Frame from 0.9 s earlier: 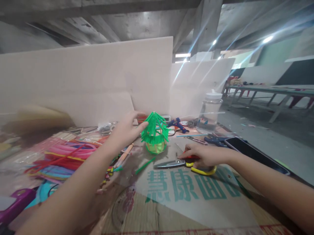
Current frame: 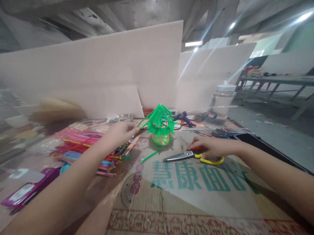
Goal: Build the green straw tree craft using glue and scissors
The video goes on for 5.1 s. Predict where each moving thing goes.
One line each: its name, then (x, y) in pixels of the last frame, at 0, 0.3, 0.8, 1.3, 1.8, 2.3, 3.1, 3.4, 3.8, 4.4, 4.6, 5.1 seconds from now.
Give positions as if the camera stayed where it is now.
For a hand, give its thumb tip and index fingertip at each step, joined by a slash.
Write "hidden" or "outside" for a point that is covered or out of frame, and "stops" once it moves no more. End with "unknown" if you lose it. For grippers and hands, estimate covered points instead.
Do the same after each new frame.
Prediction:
short green pipe cleaner piece: (150, 157) (154, 151) (166, 117) (165, 117) (163, 120) (161, 122) (175, 115) (177, 123) hidden hidden hidden hidden
left hand: (141, 129)/(137, 134) (151, 155)/(149, 158) (166, 125)/(162, 129) (159, 101)/(161, 99) (162, 108)/(164, 107) (163, 109)/(165, 108) (160, 108)/(162, 107) (163, 112)/(161, 108) (161, 111)/(163, 107) (164, 112)/(164, 109) stops
right hand: (203, 158)/(188, 152) (203, 158)/(188, 151) (174, 130)/(177, 140) (162, 125)/(168, 134) (162, 128)/(167, 136) (159, 132)/(162, 139) (174, 128)/(175, 134) (186, 133)/(190, 139) (188, 132)/(193, 137) (176, 140)/(177, 140) (179, 135)/(180, 138) (187, 122)/(187, 117)

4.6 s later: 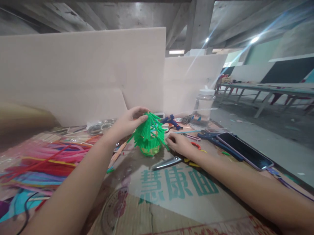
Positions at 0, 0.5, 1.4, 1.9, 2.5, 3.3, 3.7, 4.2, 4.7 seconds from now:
blue hot glue gun: (170, 120) (172, 120) (191, 103) (181, 121) (179, 123) stops
right hand: (167, 139)/(169, 143) (174, 125)/(175, 120) (183, 110)/(182, 109) (171, 130)/(174, 128) (170, 130)/(172, 128) (169, 131)/(170, 126) (169, 131)/(170, 127) stops

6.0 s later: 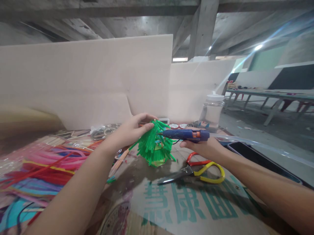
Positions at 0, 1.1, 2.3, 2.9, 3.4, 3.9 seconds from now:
green tree craft: (156, 142) (155, 142) (154, 142) (164, 149) stops
blue hot glue gun: (187, 134) (187, 138) (183, 145) (199, 115) (196, 119) (192, 129)
left hand: (155, 124)/(157, 121) (155, 124)/(156, 121) (154, 123)/(155, 120) (161, 129)/(169, 123) (177, 143)/(185, 129) (152, 116)/(151, 114)
right hand: (177, 142)/(174, 135) (178, 149)/(170, 135) (176, 155)/(172, 143) (194, 117)/(194, 135) (192, 122)/(192, 141) (189, 135)/(190, 148)

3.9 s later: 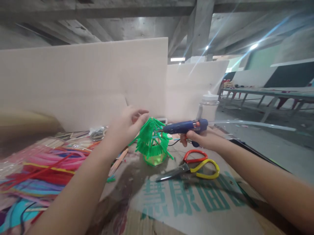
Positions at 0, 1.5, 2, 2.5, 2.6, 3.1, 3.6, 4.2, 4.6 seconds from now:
blue hot glue gun: (186, 127) (179, 138) (181, 136) (181, 134) (182, 133) (180, 138) (182, 134) (184, 130) (186, 129)
left hand: (148, 116)/(148, 114) (154, 122)/(155, 119) (154, 122)/(156, 120) stops
right hand: (183, 133)/(185, 146) (172, 149)/(165, 134) (173, 147)/(167, 133) (172, 144)/(174, 137) (172, 144)/(175, 137) (172, 149)/(168, 138) (173, 145)/(173, 137) (176, 138)/(175, 134) (177, 136)/(178, 136)

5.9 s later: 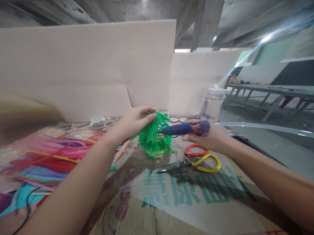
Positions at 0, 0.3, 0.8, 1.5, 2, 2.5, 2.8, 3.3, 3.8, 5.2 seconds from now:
blue hot glue gun: (187, 129) (187, 129) (186, 130) (187, 129) (197, 113) (181, 111) (173, 120) (174, 120) (186, 106) (192, 132)
left hand: (158, 115)/(159, 114) (158, 115)/(159, 114) (158, 115)/(159, 114) (158, 115)/(159, 114) (155, 113)/(157, 114) (156, 118)/(158, 114) (153, 121)/(158, 116) stops
right hand: (177, 137)/(177, 131) (177, 138)/(176, 131) (178, 139)/(178, 133) (179, 138)/(177, 129) (191, 118)/(187, 131) (178, 117)/(180, 117) (171, 123)/(173, 122) (172, 125)/(172, 124) (178, 112)/(178, 115) (184, 144)/(190, 138)

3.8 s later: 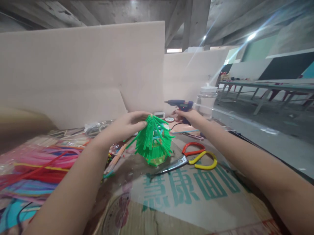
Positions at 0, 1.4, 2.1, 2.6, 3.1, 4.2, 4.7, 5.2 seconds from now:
blue hot glue gun: (181, 105) (187, 132) (188, 130) (189, 127) (191, 124) (188, 131) (187, 132) (188, 128)
right hand: (173, 112)/(173, 115) (179, 144)/(185, 137) (178, 142)/(187, 136) (179, 139)/(183, 134) (178, 135)/(182, 130) (180, 145)/(188, 138) (179, 146)/(186, 139) (179, 142)/(182, 136)

